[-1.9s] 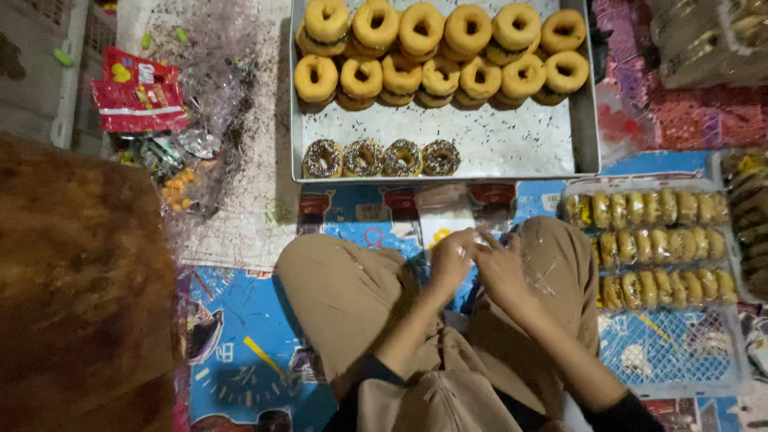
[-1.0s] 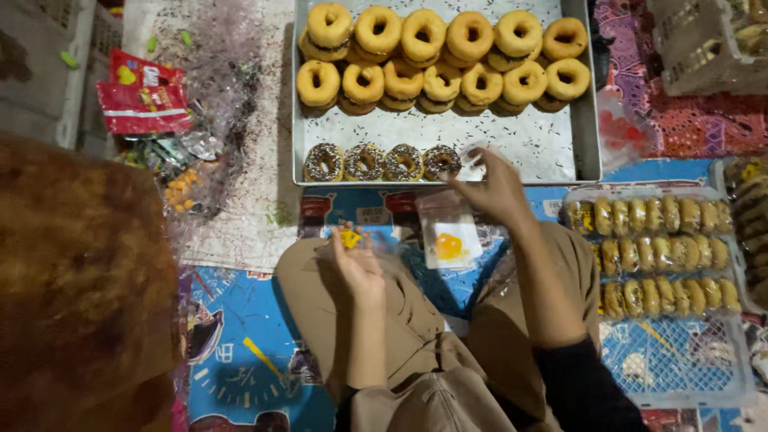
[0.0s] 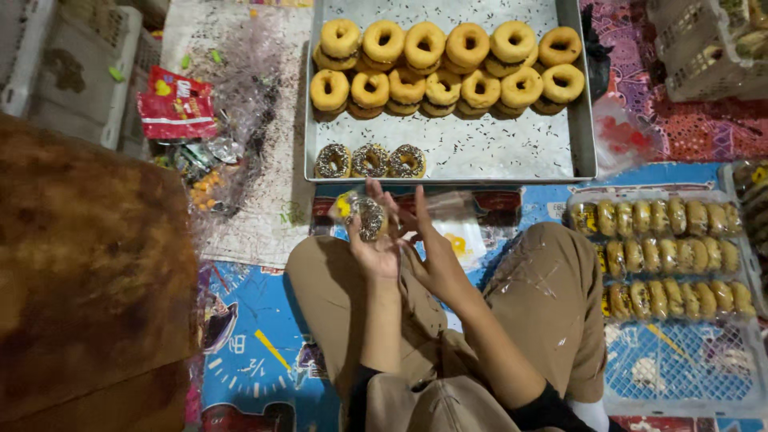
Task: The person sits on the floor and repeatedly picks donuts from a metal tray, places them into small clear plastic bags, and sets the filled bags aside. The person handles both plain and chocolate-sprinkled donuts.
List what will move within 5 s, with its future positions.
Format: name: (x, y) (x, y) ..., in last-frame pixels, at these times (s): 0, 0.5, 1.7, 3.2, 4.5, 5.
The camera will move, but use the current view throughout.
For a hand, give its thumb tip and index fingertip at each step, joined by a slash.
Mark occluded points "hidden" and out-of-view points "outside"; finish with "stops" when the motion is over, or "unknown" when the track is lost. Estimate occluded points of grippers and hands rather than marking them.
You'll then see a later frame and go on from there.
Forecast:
chocolate-sprinkled donut: (366, 217) (394, 229) (425, 254) (355, 257) hidden (394, 228)
clear plastic bag with yellow logo: (358, 212) (388, 225) (425, 254) (355, 262) hidden (394, 228)
clear plastic bag with yellow logo: hidden hidden hidden (450, 239) (435, 207) (342, 226)
left hand: (363, 219)/(375, 183) (388, 239)/(400, 203) (422, 271)/(419, 267) (339, 270)/(332, 277) (406, 226)/(395, 205) (316, 220)/(322, 211)
right hand: (398, 250)/(415, 190) (414, 244)/(441, 209) (435, 281)/(439, 267) (414, 257)/(411, 255) (428, 255)/(436, 207) (391, 178)/(410, 133)

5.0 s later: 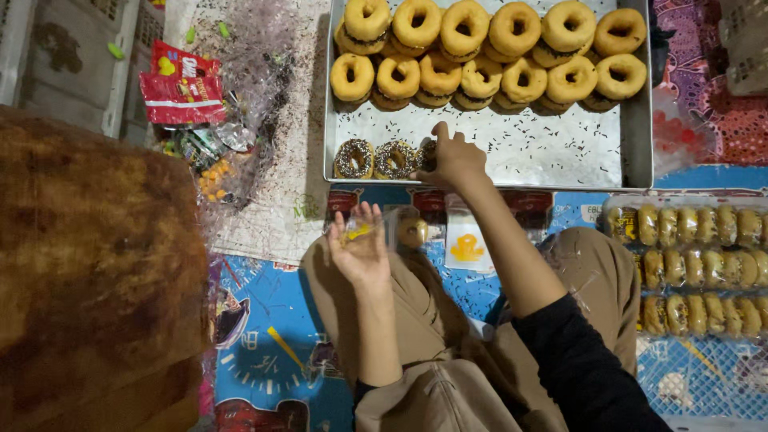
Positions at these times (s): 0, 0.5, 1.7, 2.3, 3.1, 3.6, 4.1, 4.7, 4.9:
chocolate-sprinkled donut: (432, 157) (452, 221) (512, 364) (416, 318) (409, 239) (415, 232) stops
chocolate-sprinkled donut: (395, 160) (395, 160) (395, 160) (395, 160) (395, 160) (395, 160) (395, 160) (427, 251) (403, 263)
clear plastic bag with yellow logo: (360, 232) (383, 236) (512, 360) (418, 313) (409, 241) (415, 233) stops
clear plastic bag with yellow logo: hidden hidden hidden (478, 254) (464, 248) (483, 249) (336, 233) (403, 240) (398, 256)
left hand: (333, 226)/(339, 215) (354, 232)/(367, 215) (485, 306)/(480, 295) (408, 293)/(410, 287) (389, 244)/(383, 248) (483, 241)/(484, 244) (310, 225)/(321, 220) (370, 236)/(381, 209) (382, 251)/(379, 208)
right hand: (415, 182)/(438, 133) (445, 249)/(504, 160) (530, 320)/(530, 262) (490, 262)/(478, 231) (455, 238)/(472, 234) (488, 263)/(477, 254) (419, 174)/(415, 129) (431, 272)/(469, 211) (437, 288)/(445, 224)

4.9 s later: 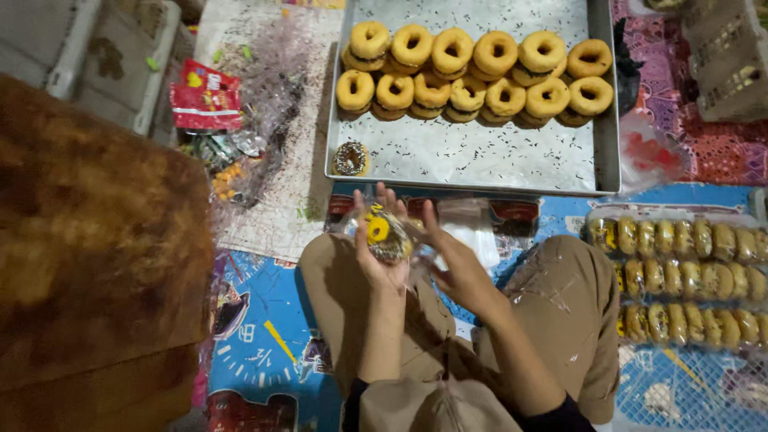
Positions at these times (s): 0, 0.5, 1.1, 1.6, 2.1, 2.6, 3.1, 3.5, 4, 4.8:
chocolate-sprinkled donut: (408, 231) (408, 231) (408, 231) (408, 231) (408, 231) (408, 231) (408, 231) (408, 231) (401, 256) (388, 311)
chocolate-sprinkled donut: (388, 238) (398, 256) (473, 282) (388, 277) (378, 294) (377, 301) (366, 288) (356, 256) (408, 244) (390, 331)
clear plastic bag with yellow logo: (407, 232) (407, 232) (407, 232) (407, 232) (407, 232) (407, 232) (407, 232) (407, 232) (401, 258) (388, 313)
clear plastic bag with yellow logo: (384, 234) (397, 254) (470, 280) (388, 269) (378, 291) (378, 298) (367, 281) (356, 257) (407, 247) (390, 331)
left hand: (368, 226)/(368, 192) (411, 251)/(413, 231) (467, 302)/(465, 296) (369, 232)/(366, 231) (363, 262)/(356, 260) (365, 258)/(357, 257) (349, 241)/(350, 243) (335, 241)/(331, 245) (391, 254)/(377, 246) (408, 331)/(360, 263)
right hand: (419, 264)/(422, 200) (449, 275)/(450, 244) (480, 299)/(483, 287) (407, 246)/(401, 235) (389, 304)/(388, 287) (391, 263)/(383, 285) (385, 247)/(383, 247) (378, 237)/(378, 242) (408, 240)/(422, 236) (390, 350)/(383, 277)

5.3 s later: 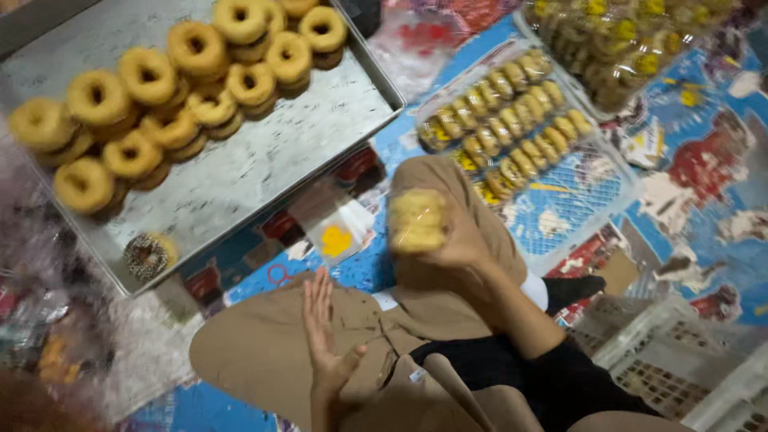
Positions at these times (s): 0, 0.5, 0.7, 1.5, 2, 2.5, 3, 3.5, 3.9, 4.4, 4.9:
chocolate-sprinkled donut: (418, 204) (545, 199) (543, 199) (558, 191) (546, 205) stops
chocolate-sprinkled donut: (418, 222) (535, 206) (533, 207) (545, 199) (532, 214) stops
chocolate-sprinkled donut: (418, 240) (526, 215) (522, 216) (531, 210) (520, 225) stops
chocolate-sprinkled donut: (150, 256) (150, 256) (150, 256) (150, 256) (150, 256) (150, 256) (150, 256) (150, 256) (150, 256) (146, 260) (203, 327)
clear plastic bag with yellow logo: (418, 204) (545, 199) (543, 199) (558, 191) (547, 206) stops
clear plastic bag with yellow logo: (418, 222) (536, 206) (533, 206) (545, 199) (533, 215) stops
clear plastic bag with yellow logo: (418, 240) (526, 215) (522, 216) (531, 210) (520, 225) stops
clear plastic bag with yellow logo: hidden hidden hidden hidden hidden hidden (329, 230) (327, 238) (312, 207) (133, 383) (173, 352)
left hand: (365, 347)/(304, 281) (339, 270)/(325, 253) (331, 271)/(321, 255) (314, 278)/(308, 266) (312, 288)/(307, 277) (310, 302)/(304, 291) (223, 379)/(205, 363) (278, 316)/(260, 303) (323, 284)/(290, 255) (119, 404)/(124, 384) (166, 363)/(139, 327)
right hand: (416, 254)/(420, 198) (523, 212)/(556, 191) (510, 212)/(561, 190) (520, 213)/(568, 200) (546, 199)/(585, 190) (542, 197)/(581, 184) (352, 242)/(344, 228) (321, 226)/(323, 221) (329, 252)/(312, 210) (158, 266)/(79, 255) (239, 349)/(179, 310)

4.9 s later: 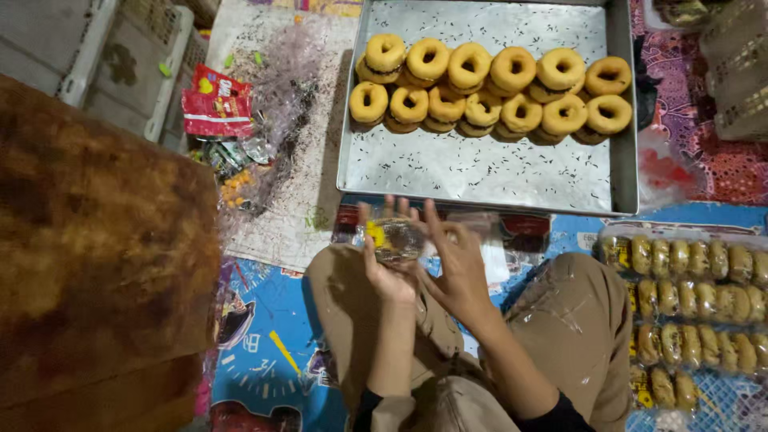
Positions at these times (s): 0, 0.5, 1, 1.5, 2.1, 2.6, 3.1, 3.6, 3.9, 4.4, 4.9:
chocolate-sprinkled donut: (400, 239) (438, 257) (490, 281) (406, 300) (399, 258) (416, 243) stops
golden donut with sprinkled side: (560, 68) (560, 68) (560, 68) (560, 68) (560, 68) (560, 68) (560, 68) (560, 68) (563, 84) (477, 250) (427, 229)
clear plastic bag with yellow logo: (390, 236) (447, 267) (504, 296) (408, 290) (399, 261) (416, 243) stops
clear plastic bag with yellow logo: hidden hidden hidden hidden (466, 267) (461, 264) (503, 229) (395, 174) (415, 183) (453, 229) (439, 236)
left hand: (367, 241)/(362, 207) (420, 253)/(431, 233) (487, 326)/(487, 319) (391, 253)/(392, 253) (381, 261)/(376, 266) (458, 237)/(442, 232) (517, 265)/(538, 250) (379, 159)/(380, 155) (410, 183)/(399, 165) (435, 216)/(446, 203) (445, 250)/(447, 204)
right hand: (415, 272)/(436, 213) (476, 275)/(524, 243) (503, 328)/(501, 305) (454, 289)/(444, 251) (463, 256)/(473, 248) (472, 262)/(476, 261) (511, 267)/(507, 233) (545, 130)/(547, 133) (561, 86)/(587, 63) (490, 272)/(555, 219) (501, 271)/(543, 225)

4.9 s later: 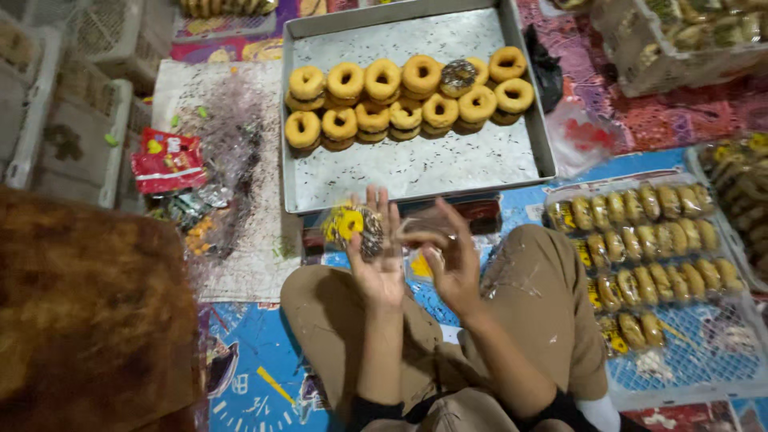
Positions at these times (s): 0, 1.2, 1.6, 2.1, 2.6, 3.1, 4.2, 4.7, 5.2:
golden donut with sprinkled side: (364, 230) (403, 274) (378, 282) (349, 308) (350, 289) (375, 256) hidden hidden (354, 258)
chocolate-sprinkled donut: (457, 77) (457, 77) (457, 77) (457, 77) (457, 77) (457, 77) (452, 108) (365, 249) (358, 279)
clear plastic bag with yellow logo: (355, 227) (402, 276) (374, 287) (349, 314) (351, 296) (376, 259) hidden hidden (354, 258)
clear plastic bag with yellow logo: hidden hidden hidden (428, 261) (428, 261) (427, 265) (345, 213) (356, 243) (354, 282)
left hand: (364, 238)/(364, 200) (399, 312)/(394, 303) (358, 303)/(353, 301) (335, 320)/(334, 318) (335, 301)/(334, 309) (365, 261)/(361, 250) (323, 220)/(336, 208) (340, 244)/(336, 214) (375, 278)/(364, 246)
right hand: (412, 244)/(436, 197) (418, 306)/(411, 291) (480, 256)/(487, 234) (376, 311)/(378, 316) (373, 302)/(378, 294) (436, 263)/(442, 260) (448, 132)/(496, 83) (396, 272)/(404, 213) (415, 288)/(407, 250)

